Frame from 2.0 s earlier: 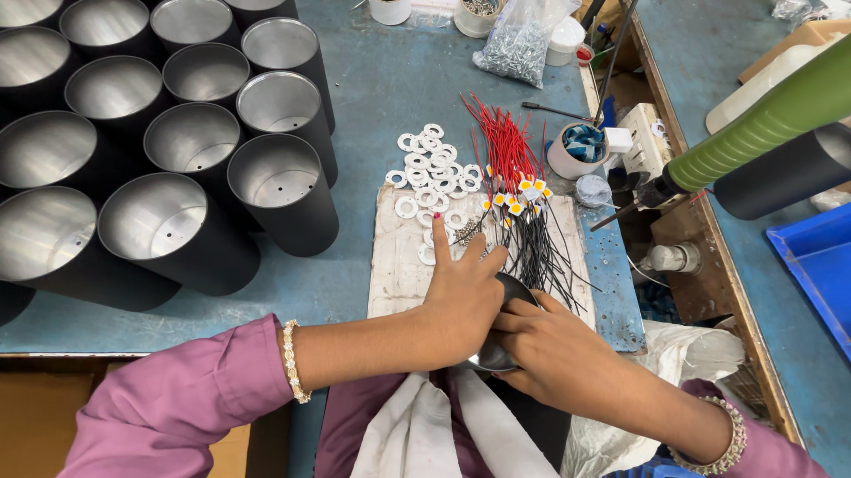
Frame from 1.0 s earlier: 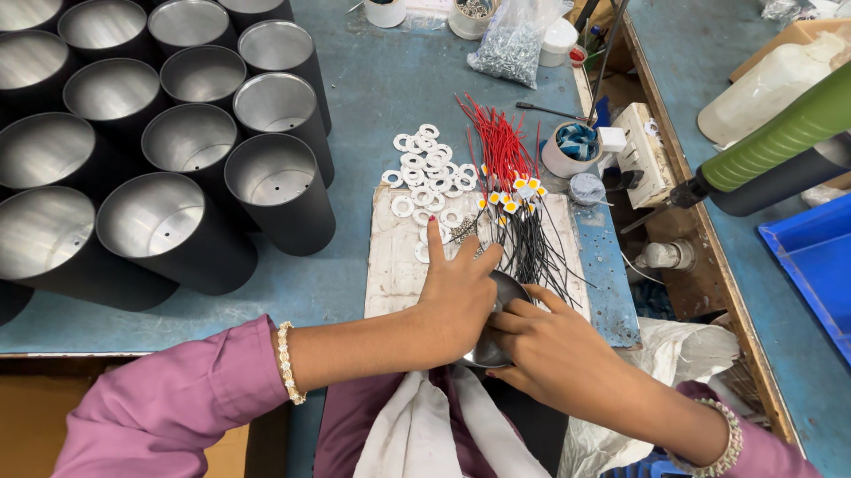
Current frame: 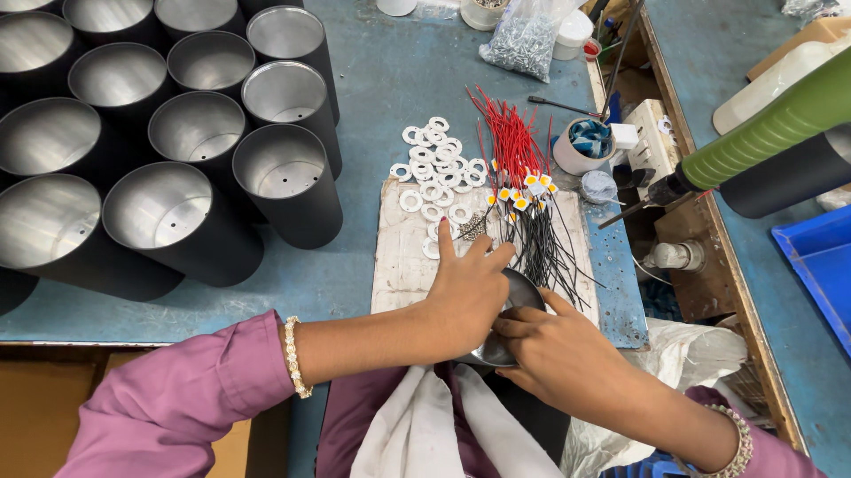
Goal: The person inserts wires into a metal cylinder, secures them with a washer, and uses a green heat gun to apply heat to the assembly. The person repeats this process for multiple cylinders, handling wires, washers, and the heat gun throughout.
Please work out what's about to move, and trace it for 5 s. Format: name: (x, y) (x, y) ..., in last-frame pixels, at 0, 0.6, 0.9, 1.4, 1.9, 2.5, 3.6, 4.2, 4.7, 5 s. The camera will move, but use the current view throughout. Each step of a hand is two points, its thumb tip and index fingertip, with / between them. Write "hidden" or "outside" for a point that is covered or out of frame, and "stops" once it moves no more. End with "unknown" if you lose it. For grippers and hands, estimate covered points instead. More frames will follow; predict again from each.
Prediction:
black metal cylinder: (497, 320) (489, 318) (493, 325) (477, 302) (478, 301) (484, 308) (499, 307) (505, 305) (503, 328) (496, 340)
white plastic washer: hidden hidden hidden hidden hidden (419, 231) (494, 309) (486, 310) (482, 325) hidden
yellow LED chip with wires: hidden hidden (481, 323) (471, 305) (473, 304) (475, 312) (491, 309) (485, 310) (484, 326) hidden
left hand: (479, 319)/(482, 300) (475, 315)/(480, 295) (460, 300)/(492, 288) (404, 216)/(418, 203) (423, 230)/(427, 204) (419, 245)/(413, 227) (501, 368)/(486, 251) (505, 364)/(498, 263) (494, 362)/(504, 316) (458, 351)/(477, 321)
right hand: (501, 377)/(505, 350) (500, 372)/(498, 342) (550, 430)/(539, 395) (428, 356)/(447, 317) (402, 324)/(409, 308) (500, 420)/(488, 409) (511, 329)/(489, 290) (581, 298)/(586, 261) (476, 378)/(478, 336) (464, 380)/(469, 331)

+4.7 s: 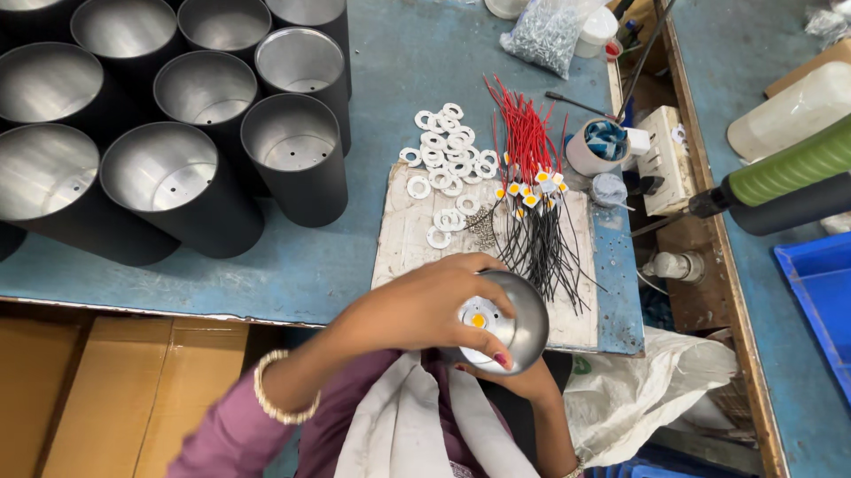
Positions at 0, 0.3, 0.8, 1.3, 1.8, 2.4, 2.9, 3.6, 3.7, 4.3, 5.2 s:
black metal cylinder: (497, 324) (489, 335) (479, 338) (478, 338) (480, 338) (479, 337) (455, 334) (446, 323) (447, 321) (449, 319) (453, 318)
green electric tool (heat gun or screwdriver): (793, 165) (793, 165) (793, 165) (793, 165) (793, 165) (793, 165) (793, 165) (793, 165) (793, 165) (793, 165) outside
left hand: (488, 357)/(501, 312) (452, 343)/(474, 314) (450, 329)/(466, 308) (459, 325)/(469, 312) (457, 329)/(469, 312) (469, 323)/(476, 313) (437, 322)/(449, 314) (434, 312)/(442, 309) stops
right hand: (465, 371)/(470, 329) (453, 371)/(462, 324) (446, 366)/(461, 312) (444, 370)/(462, 307) (446, 373)/(468, 305) (450, 378)/(473, 304) (484, 242)/(483, 232) (535, 252)/(528, 239) (562, 253)/(553, 241) (598, 228)/(592, 227) (574, 217)/(575, 214)

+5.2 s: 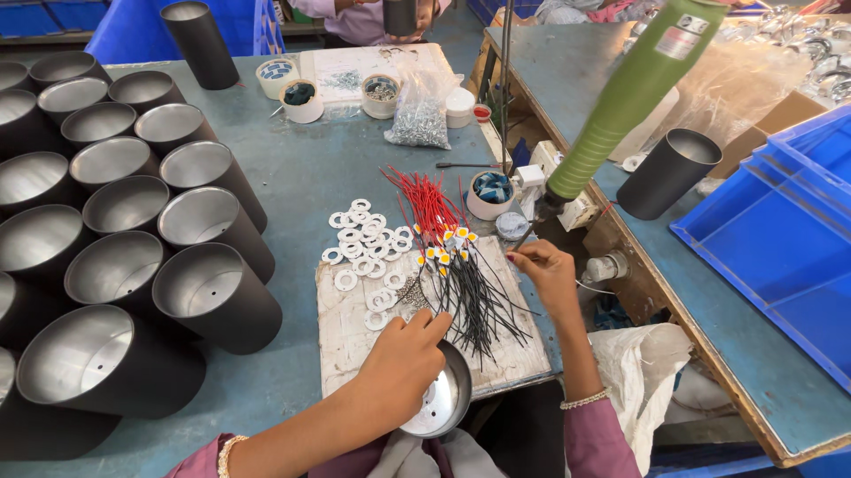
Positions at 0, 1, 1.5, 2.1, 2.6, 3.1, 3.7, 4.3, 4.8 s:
black metal cylinder: (427, 389) (399, 380) (398, 377) (402, 379) (440, 391) (458, 394) (466, 392) (446, 384) (402, 387)
green electric tool (heat gun or screwdriver): (625, 101) (638, 125) (599, 133) (660, 215) (782, 351) (646, 331) (602, 348) (710, 291) (629, 231)
left hand: (410, 385)/(417, 378) (366, 384)/(393, 367) (365, 379)/(390, 366) (374, 376)/(394, 366) (430, 381)/(435, 377) (451, 387)/(457, 382) (458, 386)/(464, 377) (438, 378)/(446, 372) (386, 411)/(402, 368)
right hand: (509, 253)/(510, 251) (492, 287)/(506, 281) (592, 173)/(547, 157) (723, 219)/(574, 301) outside/(730, 348) (779, 399)/(583, 346) (621, 393)/(541, 369) (840, 302)/(640, 297) (652, 269)/(531, 267)

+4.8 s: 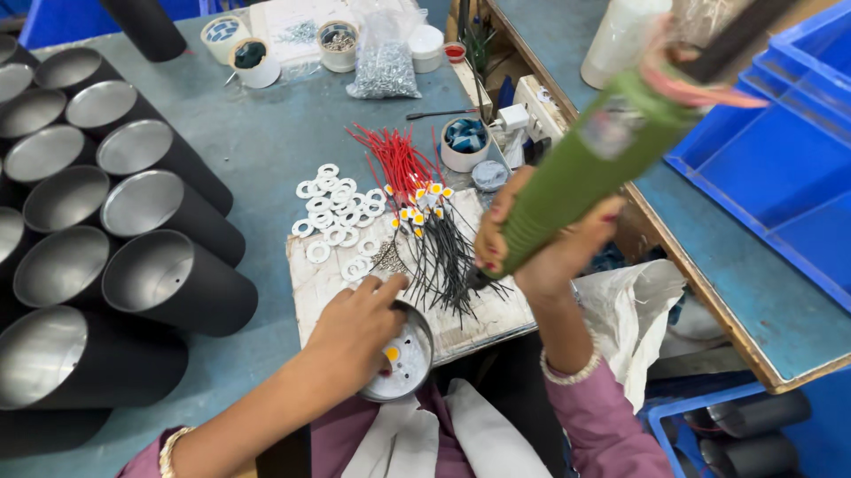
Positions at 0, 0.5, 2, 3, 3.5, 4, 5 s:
black metal cylinder: (388, 352) (365, 331) (367, 315) (367, 315) (367, 315) (367, 315) (404, 320)
green electric tool (heat gun or screwdriver): (578, 173) (492, 149) (495, 97) (658, 225) (652, 232) (668, 243) (606, 181)
white plastic washer: (392, 355) (369, 331) (372, 321) (372, 321) (372, 321) (372, 321) (403, 327)
yellow LED chip with wires: (392, 355) (369, 331) (372, 321) (372, 321) (372, 321) (372, 321) (403, 327)
left hand: (381, 374)/(393, 332) (327, 320)/(365, 304) (346, 242)/(350, 225) (486, 387)/(489, 371) (490, 387)/(489, 378) (443, 370)/(342, 319) (433, 346)/(430, 297)
right hand: (631, 209)/(507, 219) (528, 182)/(445, 180) (538, 117)/(446, 139) (784, 224)/(627, 249) (775, 237)/(626, 238) (719, 205)/(675, 207) (740, 203)/(564, 215)

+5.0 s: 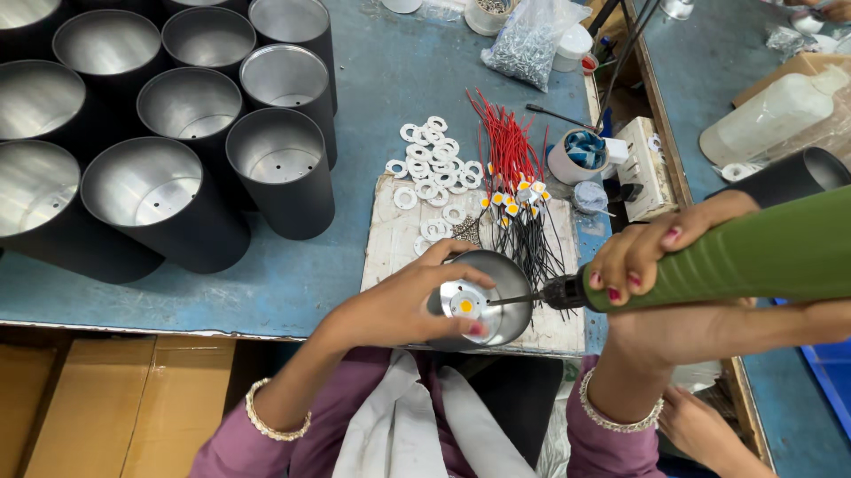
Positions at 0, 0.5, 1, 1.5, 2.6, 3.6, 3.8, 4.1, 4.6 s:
black metal cylinder: (479, 301) (485, 310) (487, 315) (487, 314) (491, 316) (479, 308) (480, 308) (481, 312) (479, 320)
green electric tool (heat gun or screwdriver): (738, 259) (722, 252) (710, 247) (705, 247) (684, 207) (732, 204) (716, 206) (680, 201) (639, 205)
left hand: (474, 333)/(485, 285) (462, 308)/(468, 291) (465, 314)/(469, 297) (467, 314)/(471, 302) (478, 311)/(481, 302) (472, 295)/(494, 294) (460, 287)/(499, 273) (459, 291)/(492, 269) (467, 288)/(483, 265)
right hand: outside/(676, 271) (821, 340)/(653, 254) (816, 331)/(661, 250) (797, 335)/(650, 252) (803, 285)/(587, 260) (607, 231)/(606, 233) (595, 241)/(594, 236) (547, 256)/(557, 250) (495, 272)/(514, 266)

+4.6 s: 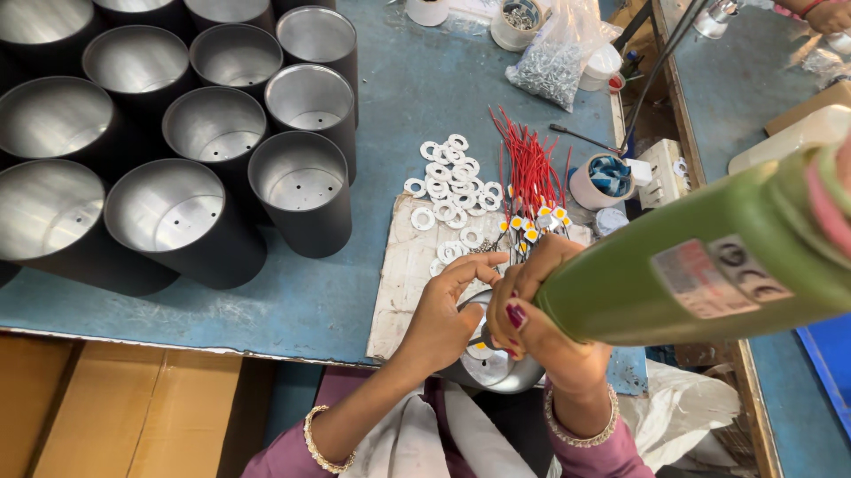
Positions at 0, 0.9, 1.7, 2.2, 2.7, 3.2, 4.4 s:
black metal cylinder: (492, 345) (485, 312) (462, 100) (472, 63) stops
black metal cylinder: (300, 194) (300, 194) (300, 194) (300, 194) (300, 194) (310, 198) (490, 356)
green electric tool (heat gun or screwdriver): (685, 272) (826, 341) outside stops
white plastic washer: (481, 344) (475, 320) (469, 110) hidden hidden hidden hidden
yellow LED chip with wires: (481, 345) (475, 320) (469, 110) hidden hidden hidden hidden
left hand: (481, 310)/(499, 288) (467, 278)/(462, 274) (442, 110)/(457, 83) outside (346, 214)/(314, 177) (341, 226)/(307, 219) (453, 398)/(445, 385)
right hand: (513, 306)/(533, 299) (845, 277)/(800, 276) (562, 313)/(566, 309) (548, 313)/(552, 310) (441, 406)/(422, 395) (387, 324)/(395, 292) (502, 406)/(517, 378)

